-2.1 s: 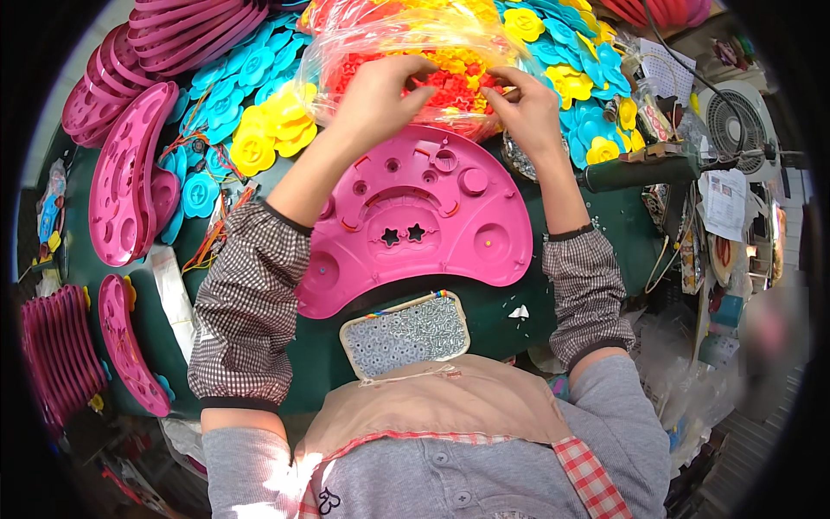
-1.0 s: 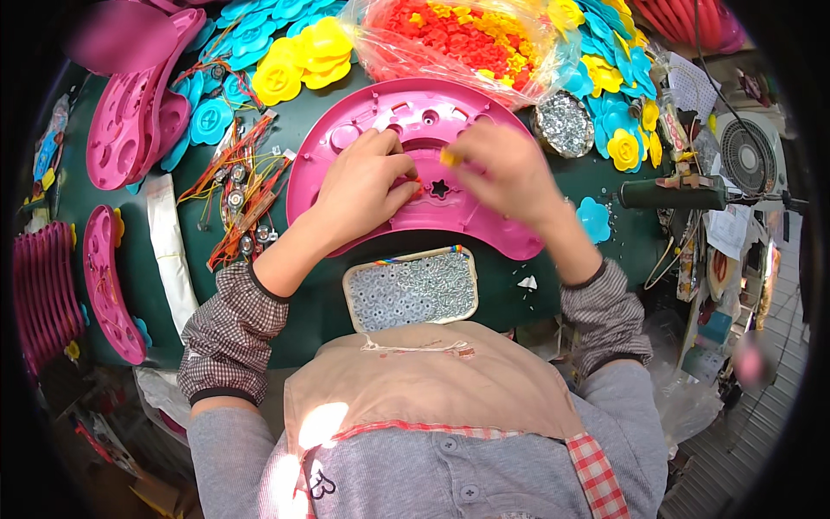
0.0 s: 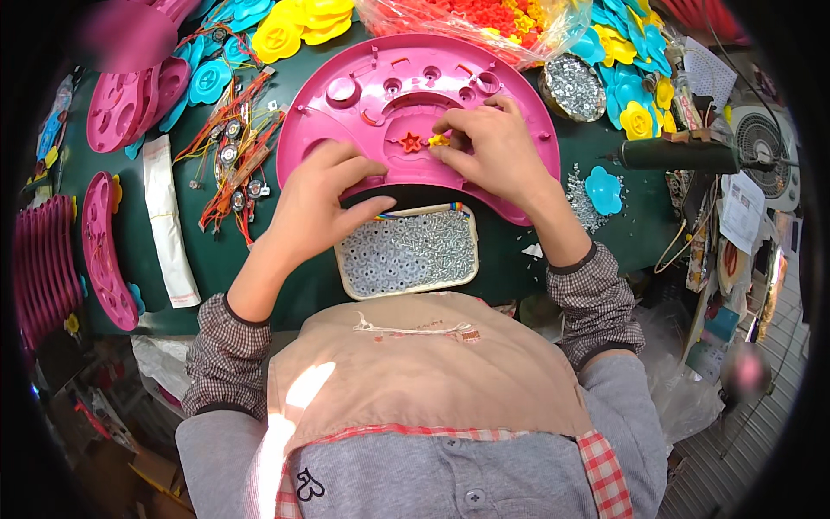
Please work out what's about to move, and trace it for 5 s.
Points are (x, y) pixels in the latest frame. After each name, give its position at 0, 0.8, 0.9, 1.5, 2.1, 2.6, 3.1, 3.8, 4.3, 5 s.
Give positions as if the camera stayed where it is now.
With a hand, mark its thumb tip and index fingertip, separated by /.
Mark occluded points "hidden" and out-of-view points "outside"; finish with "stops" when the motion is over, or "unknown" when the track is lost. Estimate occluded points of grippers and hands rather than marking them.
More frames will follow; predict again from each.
dark green electric screwdriver: (676, 154) (676, 154) (676, 154) (676, 154) (676, 154) (676, 154) (676, 154) (686, 165) (676, 176) (689, 208)
left hand: (383, 190)/(379, 169) (390, 261)/(388, 254) (391, 264)/(389, 254) (404, 159)/(402, 146) (412, 151)/(408, 142) (415, 149)/(414, 136) (414, 130)/(415, 118) (448, 197)/(451, 186) (468, 193)/(471, 181) (515, 183)/(513, 171)
right hand: (438, 151)/(446, 138) (419, 258)/(420, 248) (416, 259)/(419, 249) (462, 224)/(466, 214) (460, 159)/(460, 148) (456, 149)/(460, 144) (451, 148)/(451, 141) (658, 159)/(681, 140) (631, 152)/(649, 136) (673, 228)/(707, 177)

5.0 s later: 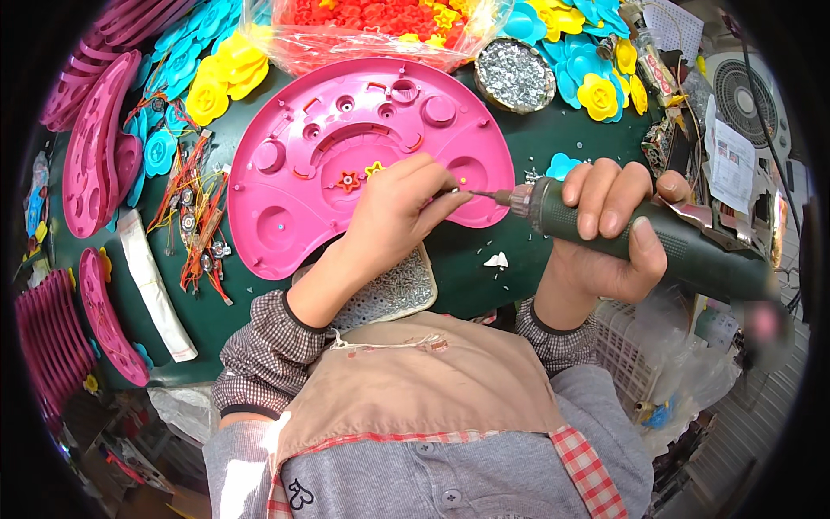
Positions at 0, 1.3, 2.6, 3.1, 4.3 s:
dark green electric screwdriver: (635, 235) (636, 285) (563, 130) (469, 158) (209, 291)
left hand: (459, 199)/(454, 188) (461, 236)/(443, 220) (423, 227)/(418, 220) (361, 226)/(353, 212) (351, 285)/(329, 277)
right hand: (636, 235)/(675, 165) (634, 272)/(677, 197) (500, 137)/(509, 101) (418, 156)/(445, 104) (289, 230)/(263, 157)

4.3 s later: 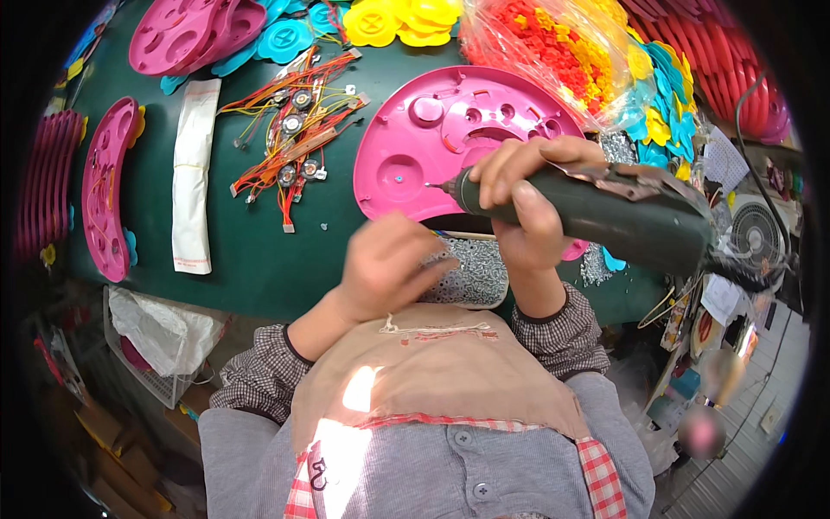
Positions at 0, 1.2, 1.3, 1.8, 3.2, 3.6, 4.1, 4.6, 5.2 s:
dark green electric screwdriver: (590, 211) (606, 256) (607, 260) (620, 263) (657, 268) (641, 235) (644, 218) (644, 215) (646, 313)
left hand: (449, 262)/(441, 247) (433, 240)/(433, 228) (434, 241)/(434, 229) (334, 165)/(322, 157) (493, 185)/(497, 173) (491, 189)/(494, 177) (494, 184)/(496, 173) (491, 184)/(494, 172) (487, 264)/(491, 255)
right hand: (522, 193)/(551, 132) (580, 273)/(612, 201) (583, 277)/(616, 206) (579, 254)/(611, 201) (626, 232)/(660, 213) (591, 194)/(623, 178) (606, 187)/(629, 162) (604, 183)/(622, 167) (620, 320)/(660, 278)

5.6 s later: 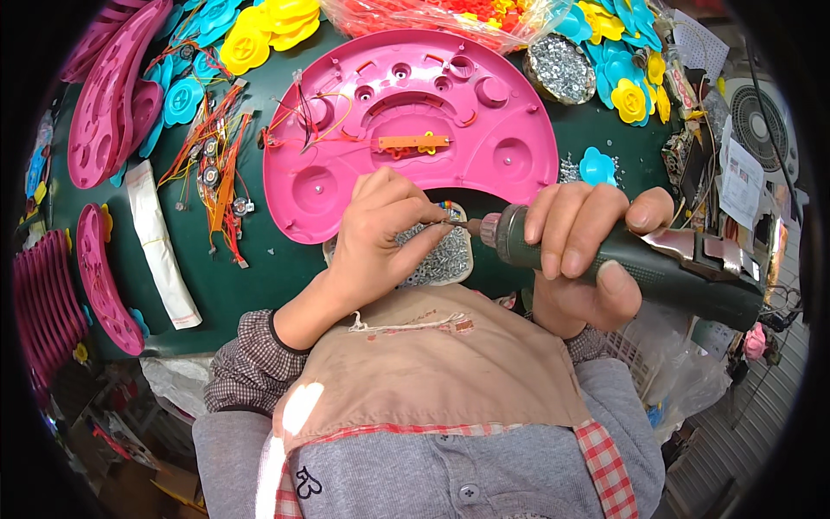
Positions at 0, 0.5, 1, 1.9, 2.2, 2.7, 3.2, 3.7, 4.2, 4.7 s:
pink crescent toy housing: (409, 127) (409, 127) (409, 127) (409, 127) (409, 127) (409, 127) (409, 127) (409, 127) (408, 131) (419, 161)
dark green electric screwdriver: (622, 262) (618, 204) (553, 131) (575, 213) (533, 109) (543, 106) (613, 192) (621, 202) (668, 103) (672, 112)
orange circuit board with wires and speaker: (412, 143) (412, 143) (403, 146) (393, 149) (393, 149) (393, 149) (400, 147) (408, 148) (414, 144) (436, 171)
left hand: (441, 231)/(438, 219) (388, 153)/(384, 145) (387, 155)/(381, 152) (404, 204)/(389, 196) (433, 233)/(414, 191) (262, 162)/(256, 138) (269, 162)/(266, 127) (456, 78)/(461, 61) (445, 71)/(440, 57) (465, 100)/(463, 85)
right hand: (604, 286)/(643, 217) (516, 163)/(569, 106) (451, 119)/(481, 69) (530, 221)/(545, 111) (428, 111)/(440, 48) (464, 96)/(483, 36) (560, 173)/(583, 125) (561, 182)/(589, 143) (628, 66)/(650, 62) (631, 68)/(662, 60)

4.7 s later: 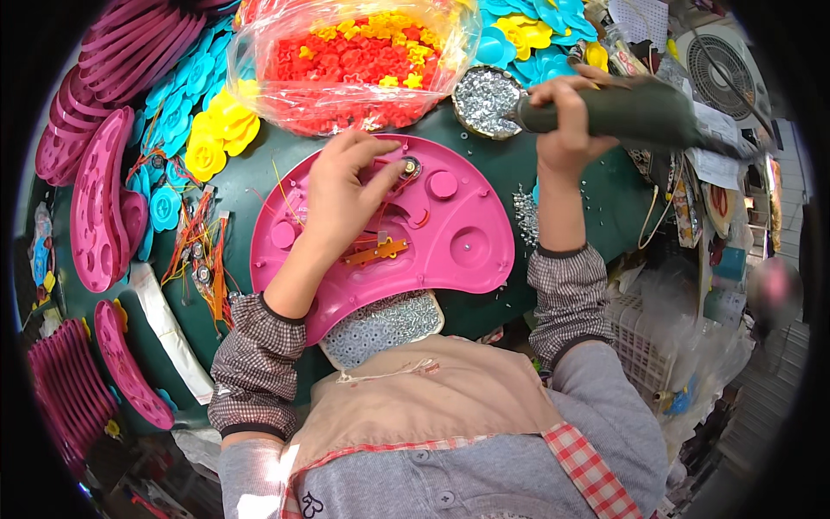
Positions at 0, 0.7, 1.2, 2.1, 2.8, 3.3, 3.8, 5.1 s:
dark green electric screwdriver: (610, 114) (608, 102) (623, 213) (623, 237) (623, 236) (604, 219) (560, 156) (577, 193)
left hand: (402, 168)/(398, 153) (431, 183)/(432, 166) (443, 190)/(442, 177) (436, 210)/(433, 189) (436, 209)/(430, 186) (423, 200)/(426, 186) (408, 194)/(399, 185) (420, 203)/(399, 177)
right hand: (554, 83)/(587, 59) (556, 74)/(585, 55) (626, 216)/(645, 142) (632, 243)/(651, 155) (618, 231)/(640, 149) (547, 190)/(578, 121) (485, 134)/(507, 93) (551, 177)/(574, 102)

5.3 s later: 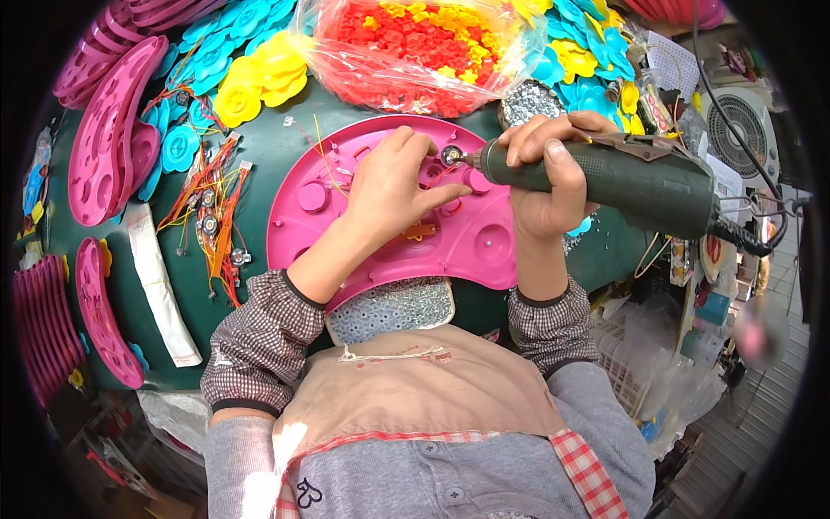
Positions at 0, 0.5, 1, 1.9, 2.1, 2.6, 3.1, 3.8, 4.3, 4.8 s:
dark green electric screwdriver: (603, 178) (576, 142) (625, 175) (636, 167) stops
left hand: (458, 191)/(429, 156) (453, 187)/(430, 158) (395, 182)/(397, 147) (336, 201)/(334, 180) (358, 211)/(365, 183) (312, 212)/(301, 199) (365, 238)/(367, 228) (364, 214)/(374, 200) (333, 220)/(332, 211) (358, 184)/(355, 174)
right hand: (549, 146)/(584, 107) (506, 120)/(533, 86) (576, 135)/(600, 101) (366, 211)/(379, 196) (394, 207)/(404, 206) (459, 206)/(453, 199) (403, 159)/(398, 153) (393, 195)/(384, 159) (464, 181)/(457, 172) (443, 181)/(439, 171)

